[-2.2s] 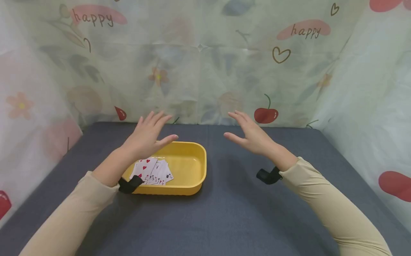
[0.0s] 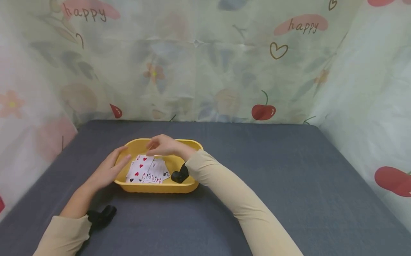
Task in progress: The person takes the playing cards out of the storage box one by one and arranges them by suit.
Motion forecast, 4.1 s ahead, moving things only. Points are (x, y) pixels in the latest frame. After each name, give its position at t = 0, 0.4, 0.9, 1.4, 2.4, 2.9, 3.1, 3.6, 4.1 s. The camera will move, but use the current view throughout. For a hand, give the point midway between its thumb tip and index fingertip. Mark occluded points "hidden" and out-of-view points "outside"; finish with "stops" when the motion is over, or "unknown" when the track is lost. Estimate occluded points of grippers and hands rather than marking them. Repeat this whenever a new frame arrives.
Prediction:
three of hearts card: (140, 167) (140, 167) (140, 168) (139, 169) (174, 138) (209, 132) (216, 134) (214, 142) (214, 146)
right hand: (149, 151) (147, 155) (148, 159) (147, 159) (179, 128) (211, 124) (218, 126) (217, 134) (217, 135)

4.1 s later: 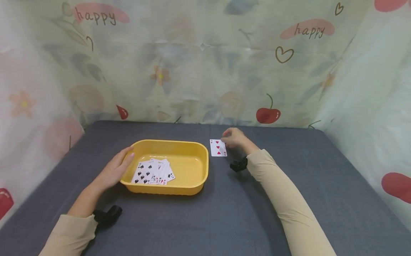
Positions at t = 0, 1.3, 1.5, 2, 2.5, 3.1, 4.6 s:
seven of spades card: (144, 174) (144, 174) (144, 174) (144, 173) (143, 172) (155, 156) (237, 145)
right hand: (221, 137) (154, 153) (152, 157) (151, 164) (152, 164) (163, 143) (238, 136)

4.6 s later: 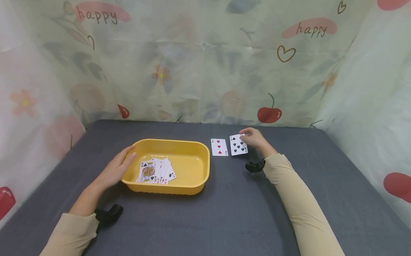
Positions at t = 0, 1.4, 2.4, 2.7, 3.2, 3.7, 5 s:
king of spades card: (148, 171) (148, 171) (148, 171) (148, 171) (148, 172) (147, 172) (162, 151)
right hand: (239, 135) (204, 136) (156, 155) (153, 160) (154, 164) (154, 163) (173, 142)

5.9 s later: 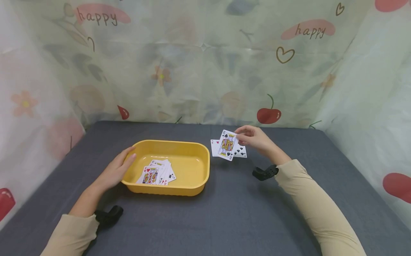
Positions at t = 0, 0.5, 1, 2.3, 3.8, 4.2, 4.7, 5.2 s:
king of spades card: (227, 145) (245, 163) (244, 170) hidden (243, 170) stops
right hand: (234, 135) (248, 151) (245, 157) (177, 145) (155, 168) (156, 169) (157, 166) (156, 170)

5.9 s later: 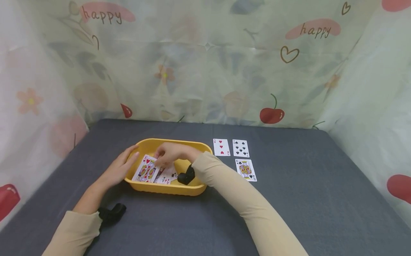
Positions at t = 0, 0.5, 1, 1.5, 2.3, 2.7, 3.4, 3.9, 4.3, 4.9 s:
king of hearts card: (147, 170) (163, 146) (198, 139) (223, 142) (225, 168) stops
right hand: (158, 162) (175, 140) (207, 129) (230, 131) (227, 155) (228, 151) (185, 147) (169, 151) (161, 157) (160, 162)

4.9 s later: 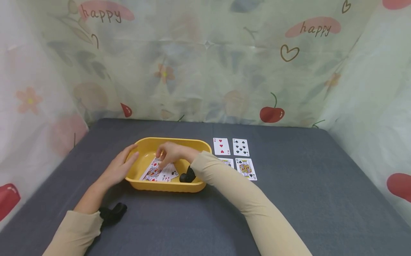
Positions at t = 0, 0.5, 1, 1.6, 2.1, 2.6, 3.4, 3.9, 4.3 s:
queen of diamonds card: (154, 171) (155, 172) (156, 165) (190, 146) (235, 138) (259, 142) (261, 146) (257, 149) (257, 149)
right hand: (160, 162) (161, 165) (164, 155) (194, 132) (235, 126) (259, 131) (262, 137) (257, 134) (228, 129)

